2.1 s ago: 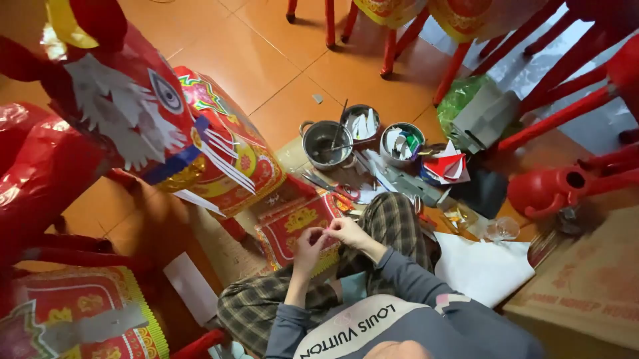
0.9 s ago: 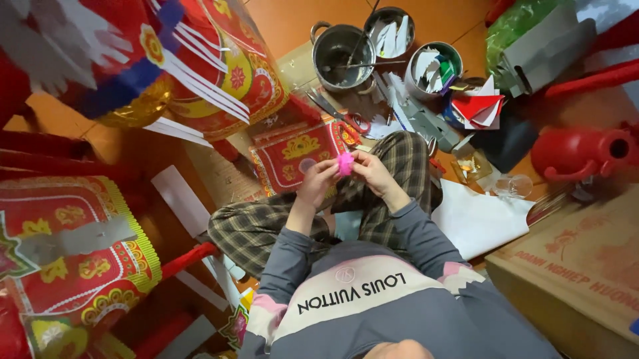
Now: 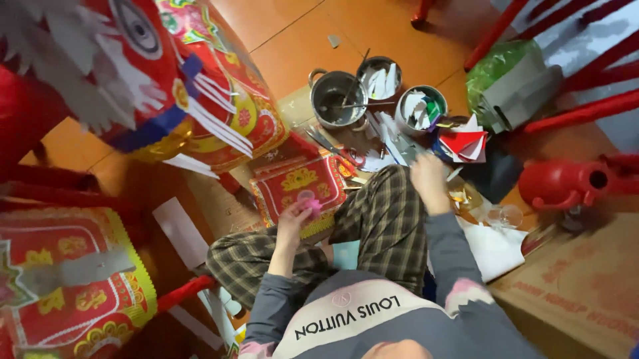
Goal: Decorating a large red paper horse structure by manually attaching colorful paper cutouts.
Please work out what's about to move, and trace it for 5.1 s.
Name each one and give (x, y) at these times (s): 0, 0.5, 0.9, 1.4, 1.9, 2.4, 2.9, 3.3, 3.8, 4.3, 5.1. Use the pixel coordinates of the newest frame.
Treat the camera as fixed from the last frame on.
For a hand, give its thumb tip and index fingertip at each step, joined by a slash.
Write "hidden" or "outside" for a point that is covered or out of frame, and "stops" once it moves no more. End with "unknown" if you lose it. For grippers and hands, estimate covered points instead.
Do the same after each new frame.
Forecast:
pink paper flower: (313, 206) (287, 226) (289, 218) (283, 210) (282, 207) (285, 203) (291, 204) (278, 206) (291, 212) (311, 208) (313, 210)
thin glue stick with white tip: (367, 105) (351, 108) (334, 115) (340, 118) (322, 215) (328, 198) (329, 200) (342, 157) (368, 118) (349, 126) (349, 126)
bunch of red and white paper pieces: (463, 142) (463, 142) (463, 142) (463, 142) (463, 142) (463, 142) (463, 142) (463, 142) (463, 142) (463, 142) (474, 135)
left hand: (311, 209)/(306, 198) (287, 227)/(285, 221) (291, 219)/(287, 210) (279, 212)/(276, 205) (275, 204)/(274, 201) (278, 205)/(277, 201) (283, 204)/(282, 200) (271, 207)/(271, 201) (285, 212)/(285, 205) (303, 207)/(303, 203) (307, 207)/(307, 204)
right hand: (413, 163)/(416, 163) (365, 116)/(363, 116) (358, 126)/(349, 120) (360, 145)/(357, 140) (351, 220)/(336, 216) (359, 211)/(345, 205) (357, 212)/(344, 205) (371, 182)/(363, 174) (395, 137)/(393, 125) (460, 171)/(458, 174) (451, 142)/(451, 146)

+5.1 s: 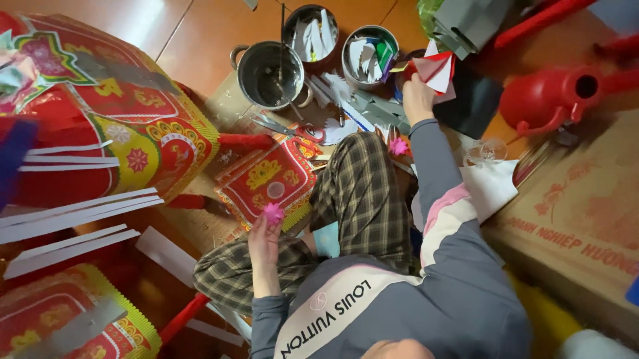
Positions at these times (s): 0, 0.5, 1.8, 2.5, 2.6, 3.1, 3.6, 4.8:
pink paper flower: (273, 213) (272, 216) (275, 219) (258, 226) (251, 232) (254, 225) (258, 225) (260, 224)
small yellow flower-center cutout: hidden hidden (406, 92) (262, 228) (256, 237) hidden hidden hidden
bunch of red and white paper pieces: (434, 72) (436, 71) (434, 75) (425, 88) stops
left hand: (264, 214)/(266, 208) (263, 218)/(264, 214) (265, 222)/(267, 215) (248, 230)/(254, 220) (246, 233)/(251, 223) (250, 231)/(254, 223) (260, 228)/(260, 224) (261, 221)/(261, 220)
right hand: (408, 88)/(410, 92) (411, 89)/(412, 90) (411, 87)/(410, 92) (266, 230)/(259, 225) (258, 241)/(253, 238) (257, 230)/(261, 216) (260, 229)/(260, 218) (263, 219)/(263, 215)

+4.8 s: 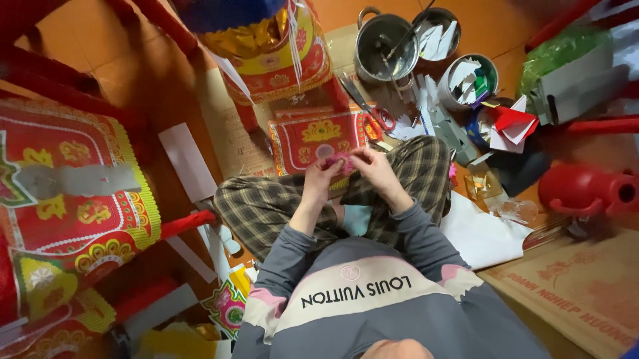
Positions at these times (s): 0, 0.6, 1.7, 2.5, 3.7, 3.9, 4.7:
pink paper flower: (340, 162) (340, 155) (344, 148) (316, 159) (332, 128) (326, 131) (329, 137)
thin glue stick with white tip: (394, 82) (394, 82) (394, 82) (383, 59) (361, 153) (364, 152) (364, 148)
left hand: (344, 159)/(340, 159) (343, 156)/(340, 153) (338, 151)/(337, 141) (312, 161)/(311, 154) (323, 136)/(321, 128) stops
right hand: (349, 158)/(348, 154) (342, 162)/(343, 156) (337, 155)/(344, 124) (392, 84)/(388, 70) (396, 176)/(382, 165) (398, 174)/(386, 166) (400, 173)/(388, 162)

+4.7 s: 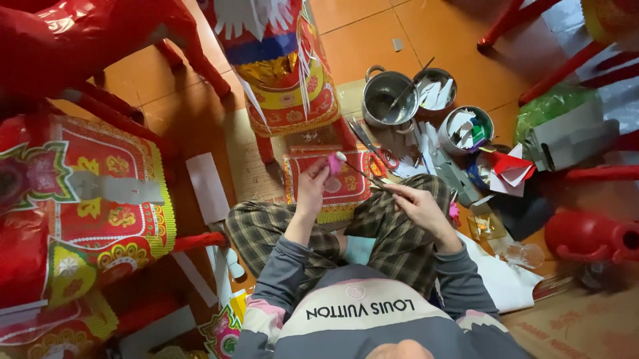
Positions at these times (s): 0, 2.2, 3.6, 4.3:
pink paper flower: (334, 164) outside outside outside
thin glue stick with white tip: (365, 176) (378, 115) stops
left hand: (328, 167)/(326, 157) outside (204, 26)/outside (240, 11)/outside

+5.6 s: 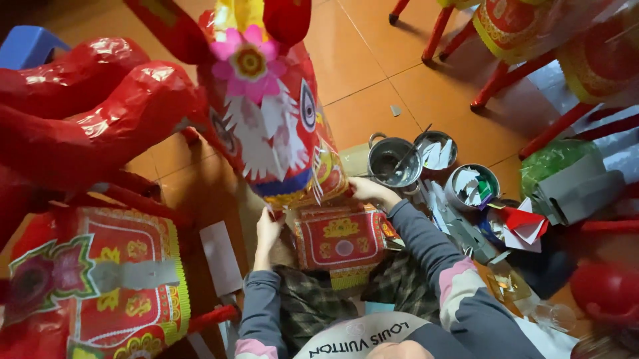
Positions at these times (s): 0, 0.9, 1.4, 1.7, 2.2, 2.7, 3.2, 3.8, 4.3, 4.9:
decorated red paper horse: (285, 150) (346, 22) (357, 17) (365, 20) (359, 18) (359, 18) (359, 18) hidden hidden hidden
left hand: (285, 215)/(275, 209) (315, 206)/(314, 212) (312, 204)/(310, 211) (312, 204)/(310, 210) (318, 208)/(312, 215) (309, 234)/(308, 234) (233, 321)/(232, 319) outside outside outside
right hand: (341, 202)/(340, 191) (334, 74)/(340, 65) (325, 44)/(332, 41) (327, 45)/(336, 45) (329, 108)/(331, 105) (376, 256)/(369, 252) (368, 261)/(366, 256) (370, 263)/(370, 261) (259, 324)/(251, 318) outside

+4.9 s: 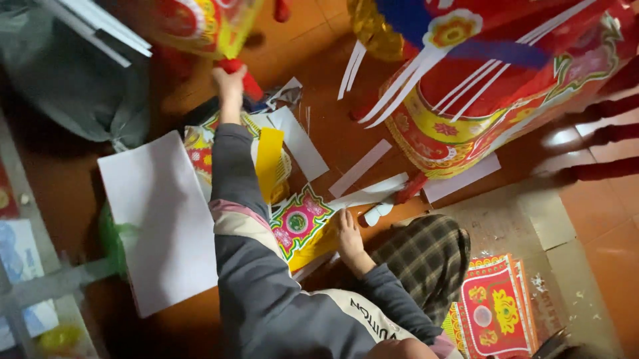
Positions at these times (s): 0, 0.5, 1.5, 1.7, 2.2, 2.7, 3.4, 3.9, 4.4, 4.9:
decorated red paper horse with gray saddle strip: (489, 90) (489, 90) (489, 90) (452, 80) (279, 4) outside outside outside outside outside
decorated red paper horse: (195, 22) (166, 7) outside stops
left hand: (245, 65)/(231, 68) (226, 54)/(202, 49) (370, 85)/(372, 94) (352, 105)/(338, 102) (267, 53)/(252, 44) (259, 54)/(247, 51) (273, 92)/(259, 86) (337, 94)/(316, 80) (328, 83)/(320, 74) (329, 82)/(323, 80)
right hand: (340, 232)/(337, 216) (347, 232)/(339, 214) (347, 239)/(344, 227) (345, 237)/(341, 222) (344, 240)/(341, 221) (347, 232)/(341, 215) (346, 235)/(341, 219) (343, 240)/(336, 231) stops

